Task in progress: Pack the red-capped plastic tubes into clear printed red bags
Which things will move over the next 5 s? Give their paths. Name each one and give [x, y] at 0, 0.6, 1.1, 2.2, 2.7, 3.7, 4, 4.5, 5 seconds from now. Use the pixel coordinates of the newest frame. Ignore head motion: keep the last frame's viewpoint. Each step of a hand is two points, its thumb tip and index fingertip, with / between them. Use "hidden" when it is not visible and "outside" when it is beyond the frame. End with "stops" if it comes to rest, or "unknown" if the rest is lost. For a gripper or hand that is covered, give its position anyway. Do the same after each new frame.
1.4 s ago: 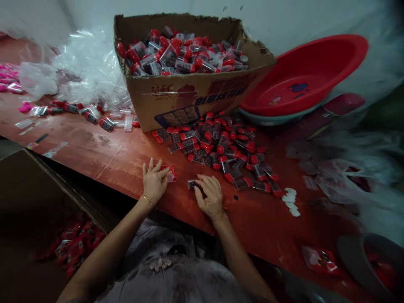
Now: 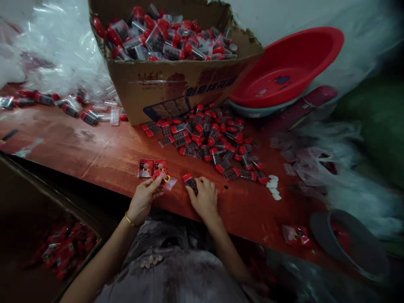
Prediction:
red-capped plastic tube: [190, 182] [190, 195] [187, 200] [183, 193] [170, 189] [167, 186] [163, 182] hidden hidden
clear printed red bag: [165, 179] [167, 183] [167, 186] [166, 184] [158, 183] [158, 177] [156, 176] hidden hidden
left hand: [163, 176]/[161, 181] [165, 178]/[164, 183] [165, 180]/[166, 184] [177, 190]/[175, 187] [171, 183]/[172, 182] [171, 183]/[175, 181] [166, 180]/[174, 181] unknown
right hand: [190, 187]/[195, 179] [191, 196]/[187, 192] [187, 202]/[184, 200] [182, 194]/[180, 193] [172, 194]/[171, 192] [173, 190]/[171, 192] [169, 190]/[168, 189] [195, 174]/[196, 171] [193, 175]/[198, 164]

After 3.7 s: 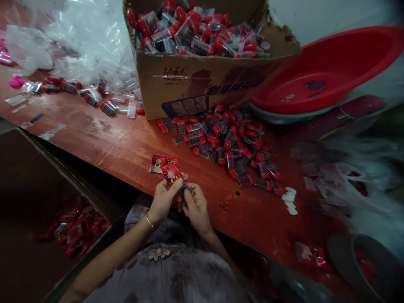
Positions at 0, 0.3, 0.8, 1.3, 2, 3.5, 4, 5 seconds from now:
red-capped plastic tube: hidden hidden hidden [207, 170] [204, 171] hidden [195, 177] [196, 196]
clear printed red bag: hidden hidden [172, 165] [172, 165] [173, 168] [184, 172] [173, 182] [172, 178]
right hand: [186, 189]/[183, 190] [183, 188]/[180, 187] [209, 175]/[209, 172] [204, 176]/[210, 166] [204, 178]/[208, 169] [194, 174]/[189, 181] [187, 187]/[180, 185] [199, 196]/[192, 196]

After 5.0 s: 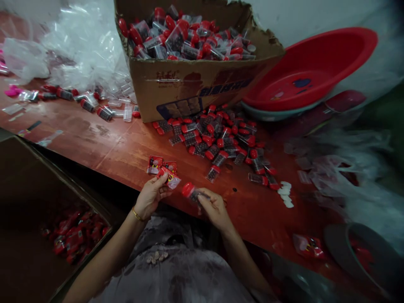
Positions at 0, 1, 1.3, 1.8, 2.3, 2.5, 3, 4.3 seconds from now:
red-capped plastic tube: [193, 194] [182, 187] [184, 185] [177, 187] [177, 186] [181, 184] [184, 184] [177, 182]
clear printed red bag: [169, 178] [174, 172] [175, 170] [172, 170] [171, 171] [175, 168] [181, 167] [168, 174]
left hand: [169, 173]/[169, 178] [177, 182]/[176, 179] [177, 182]/[178, 179] [176, 179]/[181, 179] [171, 177]/[176, 187] [176, 181]/[179, 193] [178, 176]/[181, 189] [179, 181]/[185, 177]
right hand: [196, 193]/[190, 194] [185, 189]/[179, 192] [186, 189]/[180, 189] [181, 187]/[175, 189] [180, 189]/[174, 189] [183, 188]/[177, 189] [188, 187]/[182, 194] [178, 189]/[176, 193]

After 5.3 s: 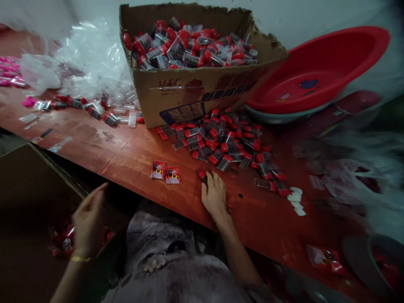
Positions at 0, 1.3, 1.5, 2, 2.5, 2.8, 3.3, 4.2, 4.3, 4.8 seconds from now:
red-capped plastic tube: [205, 178] [214, 184] [214, 184] [214, 184] [212, 184] [218, 192] [219, 196] [216, 188] [216, 186] [210, 188]
clear printed red bag: [173, 174] [195, 177] [198, 184] [196, 187] [193, 176] [196, 178] [197, 179] [203, 173] [201, 171] [194, 175]
right hand: [205, 184]/[206, 173] [205, 189]/[199, 187] [210, 188]/[203, 190] [207, 191]/[199, 191] [214, 189]/[211, 180] [224, 191]/[213, 194] [219, 204]/[216, 190] [215, 195]/[217, 182] [215, 194]/[218, 181] [209, 195]/[211, 181]

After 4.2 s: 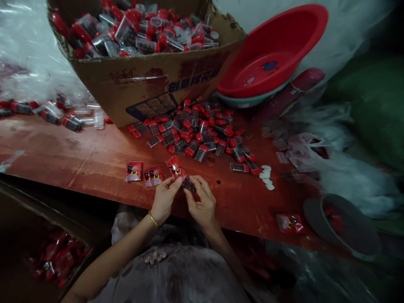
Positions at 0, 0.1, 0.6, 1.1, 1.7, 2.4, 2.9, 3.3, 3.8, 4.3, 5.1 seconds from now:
red-capped plastic tube: [187, 183] [187, 180] [182, 183] [179, 185] [177, 180] [70, 162] stops
clear printed red bag: [175, 168] [173, 167] [166, 172] [164, 171] [170, 172] [65, 164] stops
clear printed red bag: hidden hidden hidden hidden hidden [154, 175] [159, 176] [167, 171] [175, 168] [183, 167] [173, 173]
left hand: [181, 177]/[182, 177] [177, 174]/[182, 177] [179, 173]/[180, 177] [180, 175]/[183, 172] [179, 178]/[181, 182] [148, 171]/[144, 163] [158, 176]/[160, 168] [163, 173]/[165, 165] [166, 171]/[166, 178] [166, 170]/[163, 161] [171, 168]/[169, 175]
right hand: [189, 189]/[189, 176] [189, 188]/[190, 175] [184, 190]/[183, 176] [175, 188]/[180, 174] [174, 185]/[182, 190] [194, 176]/[195, 164] [192, 179]/[192, 172] [173, 179]/[173, 171] [183, 170]/[181, 181] [189, 169]/[186, 178] [204, 178]/[201, 174]

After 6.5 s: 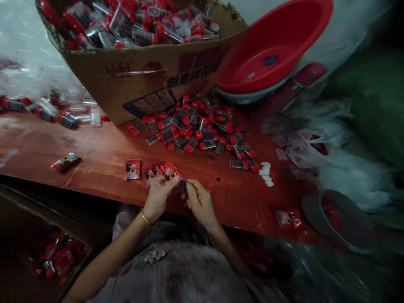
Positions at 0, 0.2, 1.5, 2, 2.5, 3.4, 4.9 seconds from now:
red-capped plastic tube: [181, 183] [181, 182] [81, 163] stops
clear printed red bag: [170, 173] [172, 173] [76, 165] stops
red-capped plastic tube: hidden hidden [196, 170] [208, 185] [208, 185] [205, 186] [186, 190]
clear printed red bag: hidden hidden [164, 171] [175, 170] [178, 165] [174, 178] [174, 175]
left hand: [182, 177]/[177, 179] [183, 179]/[178, 179] [165, 173]/[166, 166] [173, 172]/[175, 165] [178, 172]/[174, 166] [174, 174]/[170, 177] [182, 187]/[177, 182]
right hand: [187, 186]/[181, 186] [186, 185]/[181, 184] [190, 175]/[197, 162] [177, 174]/[175, 169] [184, 174]/[182, 183] [207, 192]/[204, 178] [191, 187]/[188, 197]

